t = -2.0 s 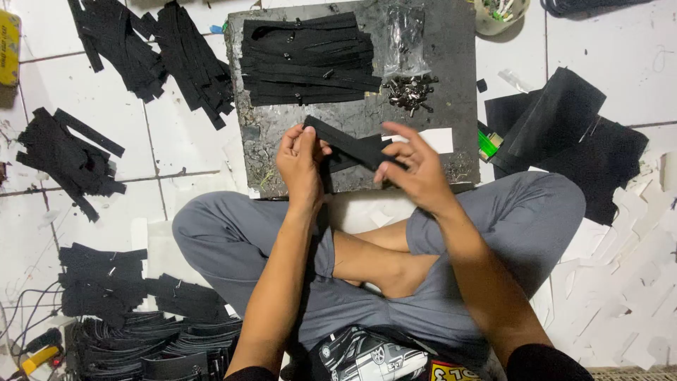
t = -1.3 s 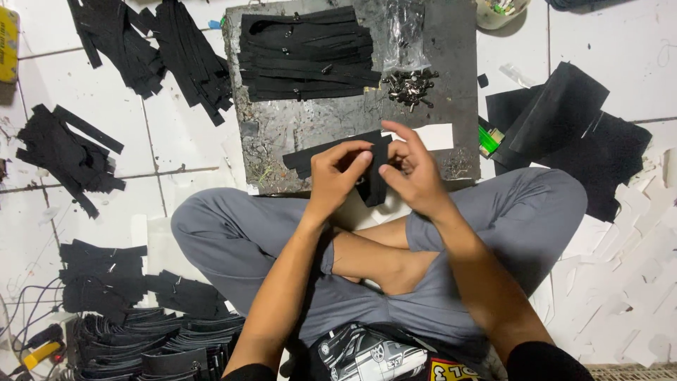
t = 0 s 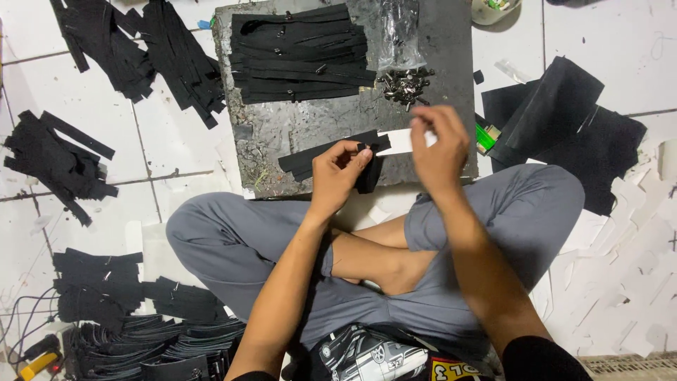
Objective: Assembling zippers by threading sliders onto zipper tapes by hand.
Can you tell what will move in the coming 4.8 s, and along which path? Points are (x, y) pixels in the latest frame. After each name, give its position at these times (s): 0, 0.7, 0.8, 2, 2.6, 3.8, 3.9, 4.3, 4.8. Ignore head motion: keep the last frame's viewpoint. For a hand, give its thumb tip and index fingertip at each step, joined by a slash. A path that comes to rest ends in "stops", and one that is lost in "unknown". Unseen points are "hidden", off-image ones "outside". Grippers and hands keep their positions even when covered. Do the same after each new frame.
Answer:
small metal zipper slider: hidden (426, 109) (411, 126) (380, 154) (383, 147) (376, 152) (377, 152) (376, 149) (372, 154)
left hand: (370, 154)/(368, 152) (352, 144)/(350, 140) (352, 143)/(351, 139) (365, 157)/(369, 155) (371, 158)/(371, 159) (374, 159)/(370, 162) (373, 157)/(370, 161) (368, 154)/(369, 153) (371, 158)/(369, 160)
right hand: (419, 120)/(416, 113) (429, 119)/(420, 109) (418, 126)/(409, 121) (388, 150)/(386, 140) (388, 148)/(387, 141) (383, 154)/(380, 144) (384, 152)/(382, 144) (381, 150)/(380, 143) (380, 153)/(377, 149)

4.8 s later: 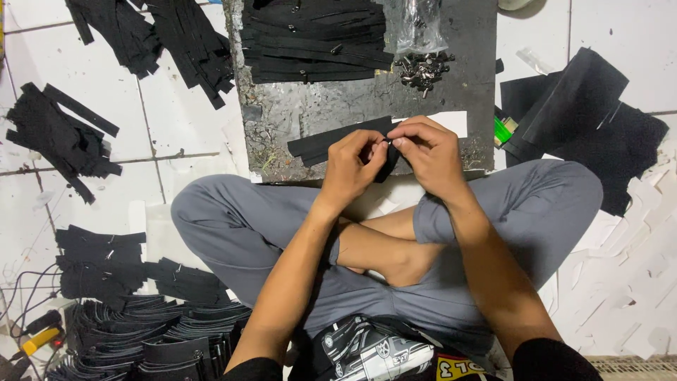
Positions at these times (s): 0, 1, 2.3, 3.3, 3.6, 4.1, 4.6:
right hand: (394, 139)/(391, 135) (405, 129)/(404, 121) (397, 136)/(396, 130) (395, 137)/(391, 136) stops

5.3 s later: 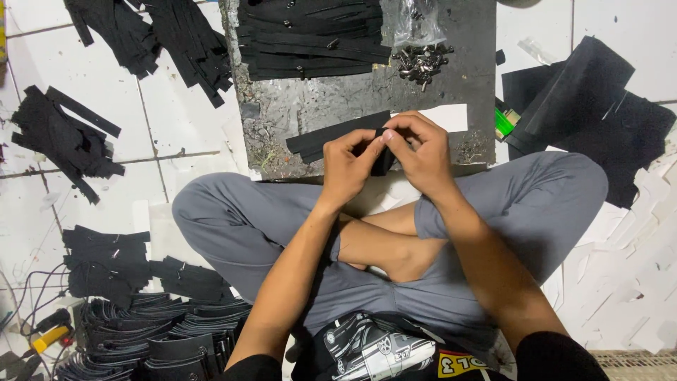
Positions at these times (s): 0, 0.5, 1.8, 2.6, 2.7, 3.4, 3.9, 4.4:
black zipper tape: (383, 156) (384, 155) (381, 160) (369, 141) (371, 140) (368, 132) (367, 128) (365, 126)
small metal zipper slider: (383, 131) (383, 129) (380, 141) (361, 134) (365, 134) (370, 136) (364, 131) (360, 128)
left hand: (381, 138)/(385, 139) (380, 137)/(384, 140) (375, 142)/(375, 141) (332, 118)/(339, 121) (332, 118)/(341, 119) (348, 122)/(348, 127) (325, 115)/(327, 122) (321, 115)/(325, 119)
right hand: (386, 132)/(385, 129) (387, 130)/(386, 130) (381, 149)/(385, 148) (379, 147)/(376, 134) (382, 145)/(378, 127) (376, 140)/(375, 141) (394, 139)/(386, 114) (406, 139)/(395, 116)

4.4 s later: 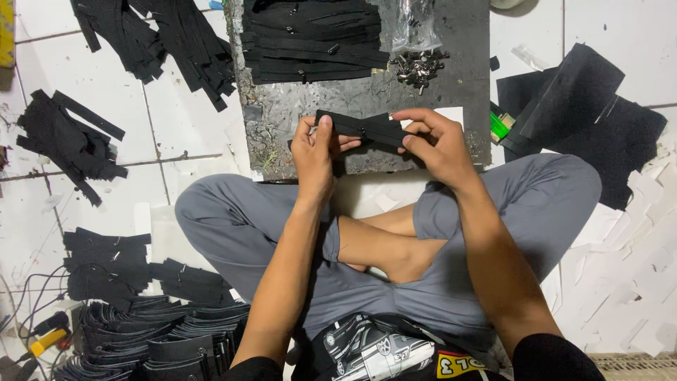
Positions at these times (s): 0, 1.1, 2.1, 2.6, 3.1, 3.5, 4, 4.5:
black zipper tape: (366, 129) (379, 136) (375, 132) (375, 133) (367, 137) (364, 136) (360, 131) (355, 115)
small metal zipper slider: (362, 131) (358, 141) hidden hidden hidden hidden (362, 136) (350, 116)
left hand: (323, 119)/(327, 123) (321, 149)/(319, 160) (336, 126)/(336, 120) (343, 123)/(341, 114) (361, 132)/(358, 134) (352, 131)/(352, 142) (329, 122)/(332, 134) (307, 117)/(314, 129)
right hand: (407, 142)/(396, 120) (407, 129)/(408, 140) (406, 128)/(408, 126) (387, 149)/(383, 122) (378, 142)/(373, 145) (376, 146)/(374, 152) (391, 147)/(381, 124) (411, 115)/(416, 95)

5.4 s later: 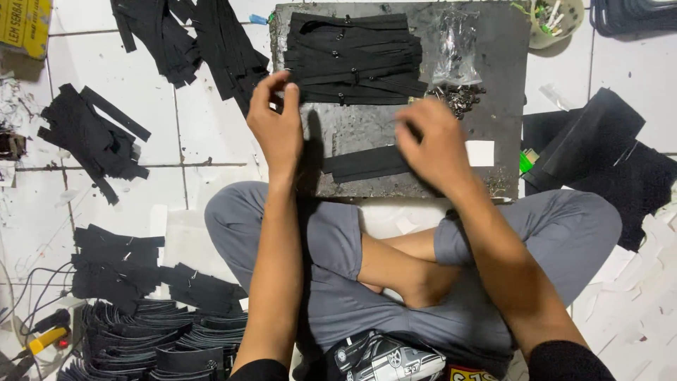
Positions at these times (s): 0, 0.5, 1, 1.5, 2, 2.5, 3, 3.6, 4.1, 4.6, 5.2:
black zipper tape: (367, 162) (378, 163) (394, 167) (423, 177) (412, 181) (408, 179) (409, 178) (410, 179) (410, 179) (410, 181) (413, 184)
small metal zipper slider: hidden hidden hidden hidden hidden hidden hidden (461, 120) (453, 144) (431, 156) (430, 167)
left hand: (290, 89)/(286, 74) (366, 153)/(372, 150) (399, 159)/(410, 163) (413, 172)/(418, 167) (414, 163)/(413, 163) (406, 158)/(408, 161) (412, 158)/(410, 153) (415, 163)/(412, 159) (414, 165)/(412, 162) stops
right hand: (402, 127)/(399, 120) (395, 154)/(394, 148) (411, 207)/(413, 190) (426, 162)/(425, 157) (416, 166)/(417, 156) (418, 165)/(419, 160) (422, 154)/(430, 141) (453, 122)/(465, 118) (459, 143)/(461, 138) (440, 156)/(438, 145) (437, 156)/(435, 148)

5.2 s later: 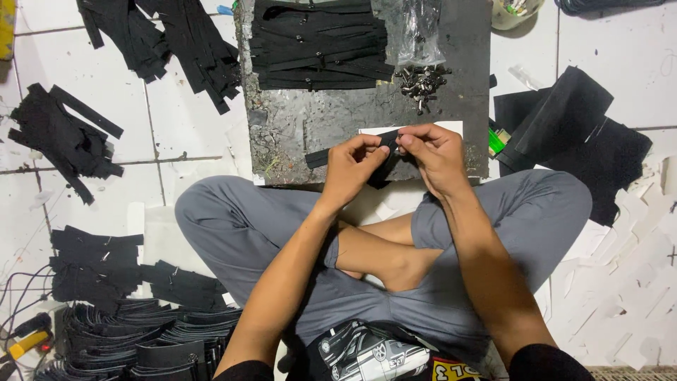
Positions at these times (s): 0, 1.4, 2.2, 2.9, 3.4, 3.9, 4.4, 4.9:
small metal zipper slider: (399, 149) (394, 146) stops
right hand: (404, 138)/(403, 131) (396, 138)/(393, 137) (397, 143)/(392, 136) (395, 141)/(388, 137) stops

